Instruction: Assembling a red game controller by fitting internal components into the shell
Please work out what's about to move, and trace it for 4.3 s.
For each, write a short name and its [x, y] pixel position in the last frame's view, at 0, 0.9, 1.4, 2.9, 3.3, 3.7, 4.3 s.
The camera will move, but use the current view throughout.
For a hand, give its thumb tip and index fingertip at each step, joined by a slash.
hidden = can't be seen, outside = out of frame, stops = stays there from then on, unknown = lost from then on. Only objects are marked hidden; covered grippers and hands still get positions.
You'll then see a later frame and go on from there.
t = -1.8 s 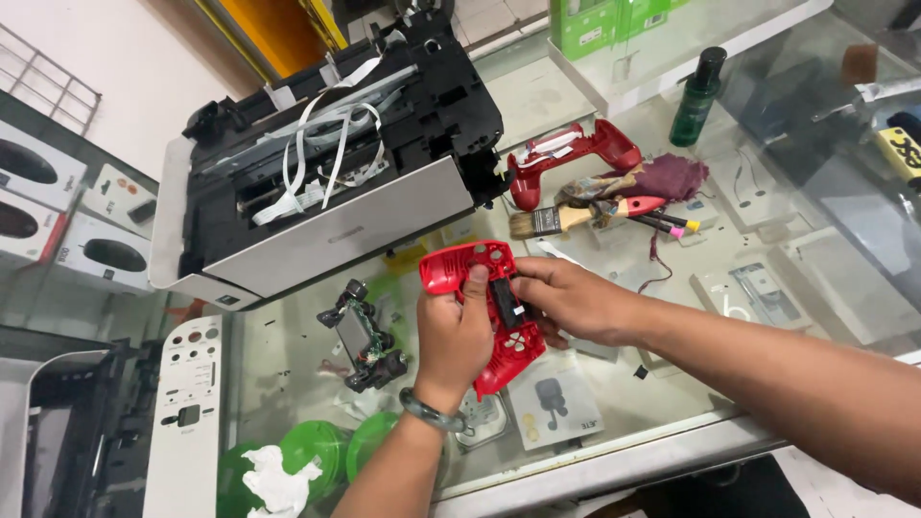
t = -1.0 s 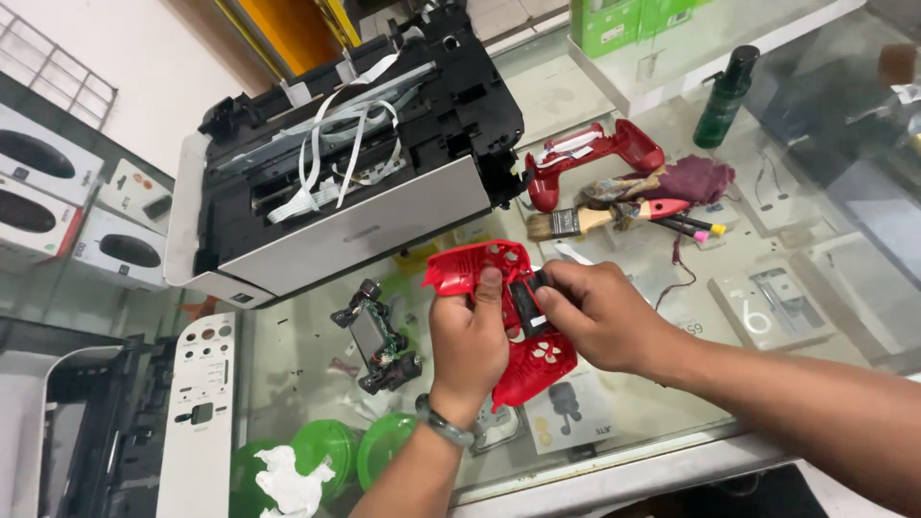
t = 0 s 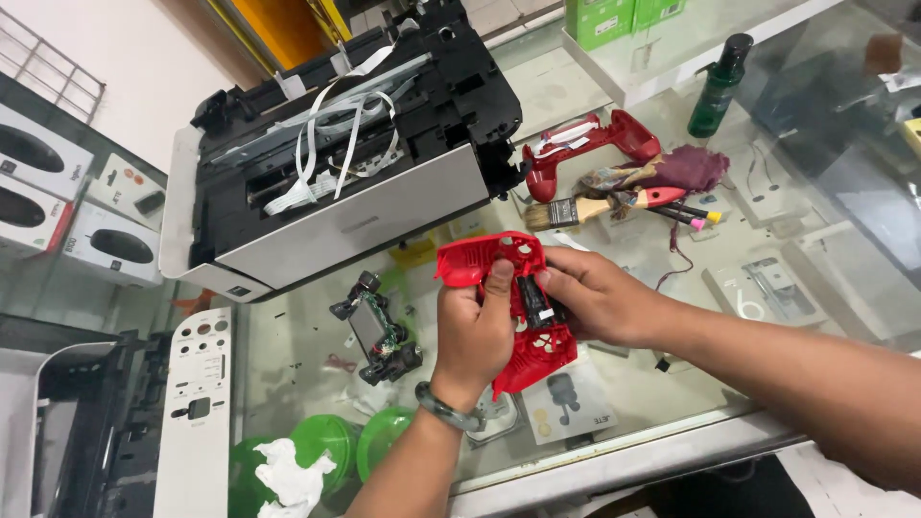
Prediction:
red controller front shell: [511, 307] [478, 297] [484, 303] [521, 339] stops
black controller touchpad: [534, 301] [532, 260] [545, 265] [523, 301] [504, 283] [515, 305] [526, 311]
left hand: [500, 252]/[509, 283] [471, 248]/[477, 277] [483, 249]/[493, 283] [515, 304]/[511, 278] [503, 299]/[502, 250] [516, 319]/[508, 280] [518, 339]/[516, 302]
right hand: [540, 270]/[521, 289] [554, 242]/[540, 257] [561, 240]/[552, 258] [553, 237]/[542, 229] [540, 288]/[525, 275] [534, 299]/[517, 285] [544, 287]/[529, 288]

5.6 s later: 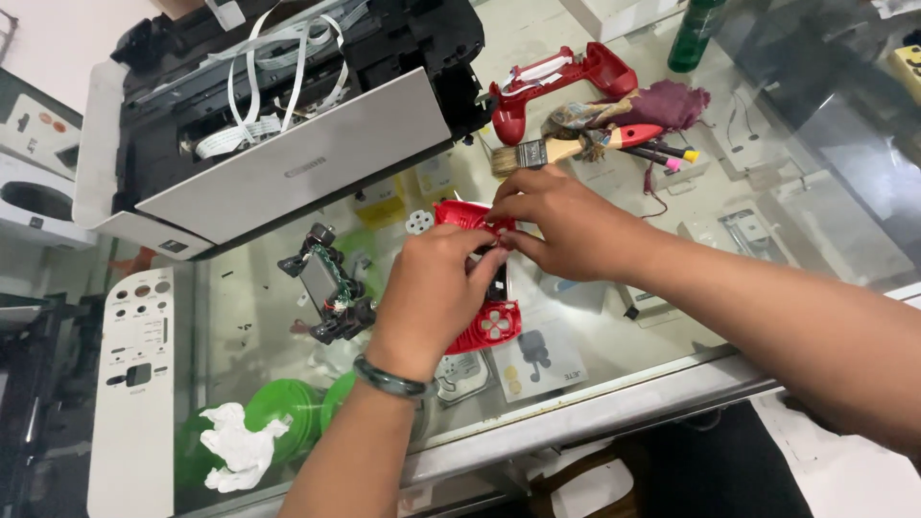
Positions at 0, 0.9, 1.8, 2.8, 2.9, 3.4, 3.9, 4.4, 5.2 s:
red controller front shell: [482, 285] [496, 315] [498, 301] [467, 253] [463, 249] [460, 247] [462, 245] [457, 240] [441, 232]
black controller touchpad: [495, 279] [506, 309] [516, 299] [500, 250] [496, 244] [498, 236] [500, 232] [493, 223] [481, 204]
left hand: [500, 253]/[496, 239] [503, 285]/[508, 270] [491, 264]/[482, 242] [463, 235]/[428, 198] [468, 237]/[431, 195] [474, 242]/[463, 218] [482, 242]/[474, 225] [479, 229]/[465, 217] [469, 210]/[448, 192]
right hand: [504, 238]/[496, 225] [511, 254]/[498, 251] [528, 227]/[532, 225] [521, 255]/[527, 265] [517, 249]/[516, 260] [517, 229]/[507, 232] [526, 230]/[527, 223] [525, 205]/[509, 219] [514, 209]/[487, 183]

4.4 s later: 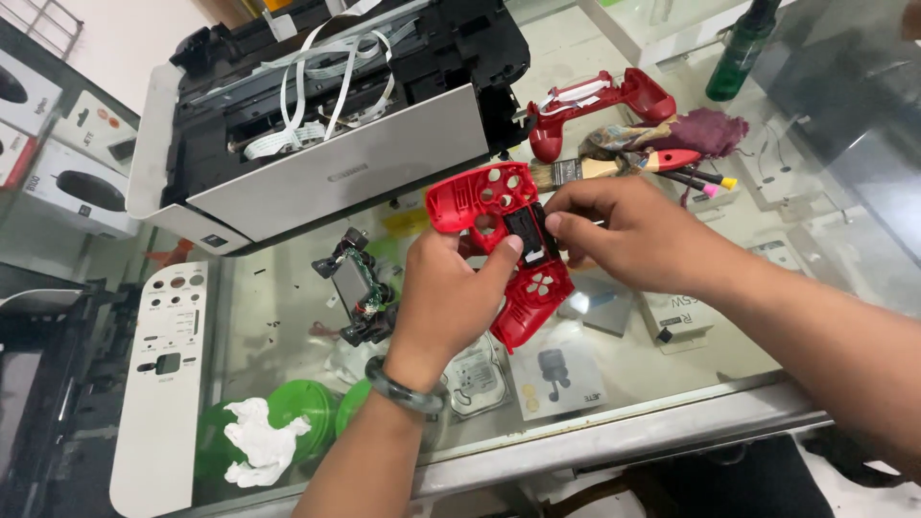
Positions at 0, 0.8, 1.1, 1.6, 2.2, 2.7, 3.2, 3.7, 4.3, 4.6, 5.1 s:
red controller front shell: [508, 248] [500, 232] [493, 224] [512, 240] [514, 241] [506, 241] [512, 236] [497, 227] [519, 234] stops
black controller touchpad: [528, 236] [518, 217] [510, 204] [528, 221] [531, 225] [519, 226] [528, 220] [542, 195] [529, 209] [535, 206] [539, 207]
left hand: [514, 241]/[499, 229] [506, 221]/[484, 204] [500, 210]/[473, 185] [494, 204]/[499, 192] [490, 203]/[492, 188] [478, 200]/[485, 190] [484, 193]/[494, 187] [459, 183]/[460, 172] [487, 212]/[475, 167] [483, 217]/[470, 174] [476, 209]/[482, 167]
right hand: [560, 220]/[542, 233] [549, 223]/[523, 197] [543, 234]/[516, 173] [554, 209]/[537, 198] [555, 210]/[530, 202] [546, 208]/[532, 192] [551, 217]/[550, 204] [561, 194]/[567, 183] [546, 214]/[552, 205] [542, 215]/[554, 208] [540, 237]/[550, 201]

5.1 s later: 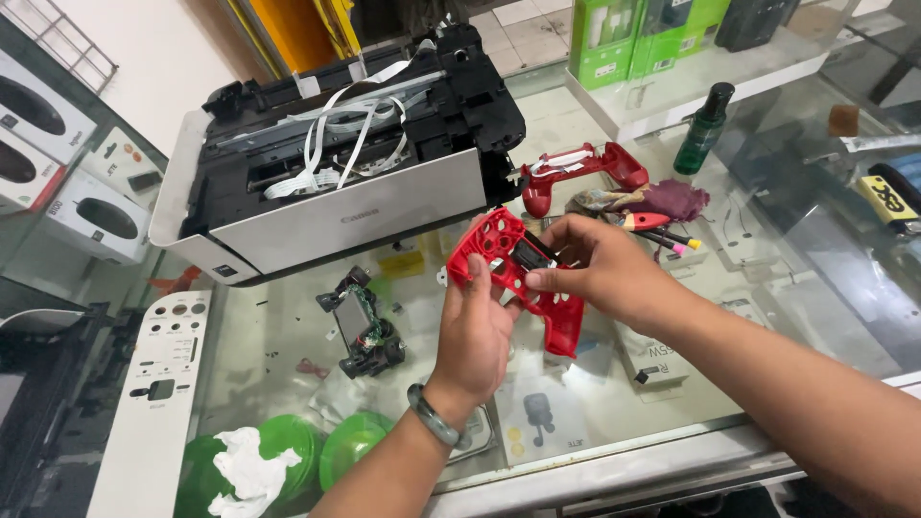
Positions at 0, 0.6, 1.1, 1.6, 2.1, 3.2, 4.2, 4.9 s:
red controller front shell: [515, 276] [515, 292] [507, 283] [488, 279] [492, 283] [494, 303] [486, 291] [501, 290]
black controller touchpad: [531, 256] [529, 276] [519, 264] [504, 259] [509, 262] [520, 292] [508, 286] [522, 284]
left hand: [478, 255]/[483, 219] [506, 269]/[475, 227] [502, 261]/[470, 217] [485, 262]/[441, 213] [488, 265]/[439, 217] [473, 263]/[486, 246] [507, 276]/[474, 223] [515, 290]/[487, 229]
right hand: [531, 284]/[540, 252] [524, 270]/[513, 260] [542, 279]/[523, 254] [538, 275]/[524, 228] [527, 284]/[536, 251] [534, 287]/[520, 271] [520, 300]/[517, 284] [541, 279]/[535, 267]

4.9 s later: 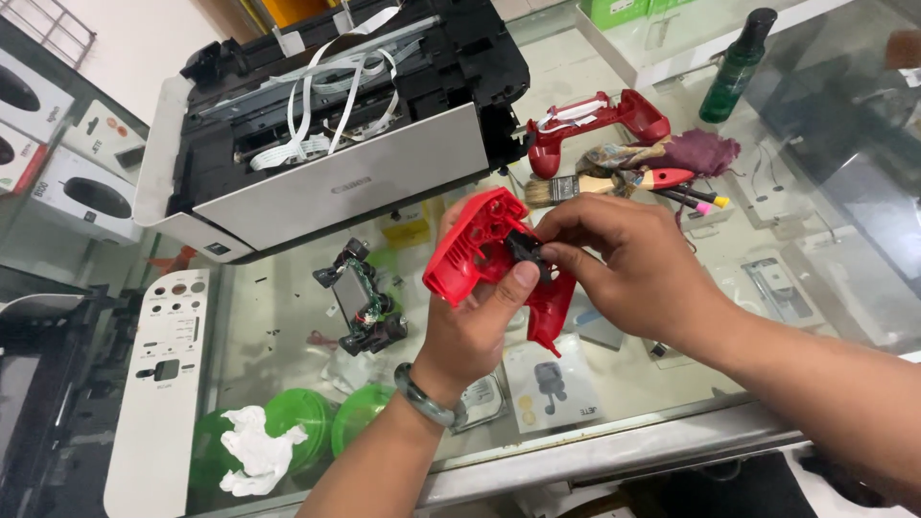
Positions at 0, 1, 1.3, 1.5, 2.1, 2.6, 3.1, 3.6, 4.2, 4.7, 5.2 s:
red controller front shell: [502, 263] [515, 256] [516, 254] [521, 256] [529, 259] [531, 261] [526, 259] stops
black controller touchpad: [527, 255] [541, 243] [542, 241] [543, 241] [548, 247] [548, 251] [543, 247] [539, 249] [531, 245] [542, 250] [542, 243]
left hand: [518, 263]/[486, 194] [538, 249]/[487, 180] [543, 250]/[515, 198] [539, 247]/[523, 209] [541, 255]/[514, 195] [541, 261]/[521, 206] [529, 252]/[513, 209] [542, 249]/[515, 202] [523, 237]/[497, 201] [528, 254]/[528, 228] [521, 242]/[518, 227]
right hand: [548, 247]/[541, 236] [558, 231]/[552, 215] [561, 224]/[559, 213] [569, 221]/[566, 216] [563, 223]/[568, 234] [573, 227]/[561, 232] [577, 228]/[562, 229] [573, 247]/[563, 244] [558, 246]/[556, 235] [564, 256]/[548, 221] [548, 261]/[550, 221]

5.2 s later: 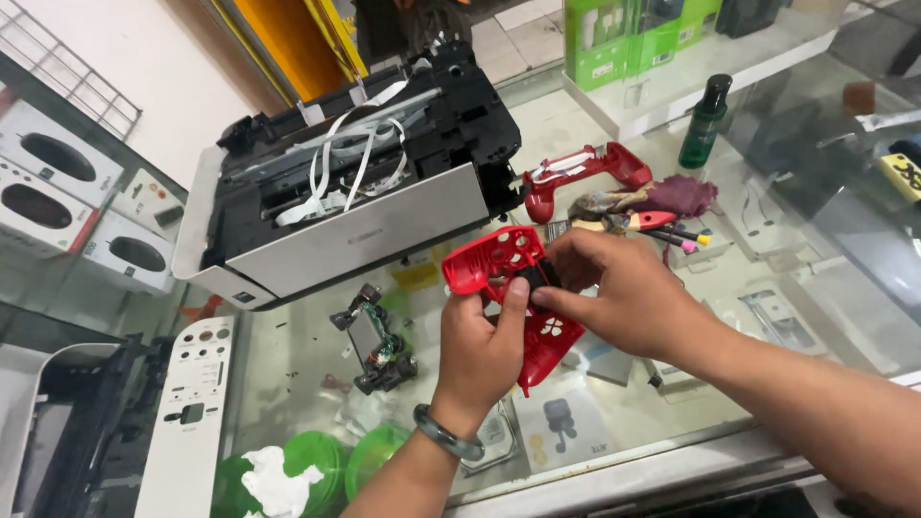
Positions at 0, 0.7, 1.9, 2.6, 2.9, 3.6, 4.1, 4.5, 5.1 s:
red controller front shell: [515, 298] [498, 299] [503, 293] [548, 284] [551, 313] [540, 305] [526, 284] [522, 285] [519, 296]
black controller touchpad: [535, 283] [514, 285] [522, 276] [544, 259] [532, 293] [523, 282] [508, 263] [512, 267] [519, 297]
left hand: [516, 283]/[512, 270] [495, 280]/[480, 263] [497, 273]/[504, 263] [364, 336]/[492, 246] [529, 320]/[513, 282] [512, 296]/[502, 270] [496, 277]/[475, 264] [501, 277]/[473, 261] [487, 302]/[473, 302]
right hand: [542, 300]/[542, 263] [543, 295]/[530, 278] [538, 307]/[522, 242] [570, 264]/[553, 232] [552, 287]/[534, 231] [550, 248]/[535, 226] [572, 218]/[548, 216] [553, 236]/[529, 231] [556, 276]/[549, 267]

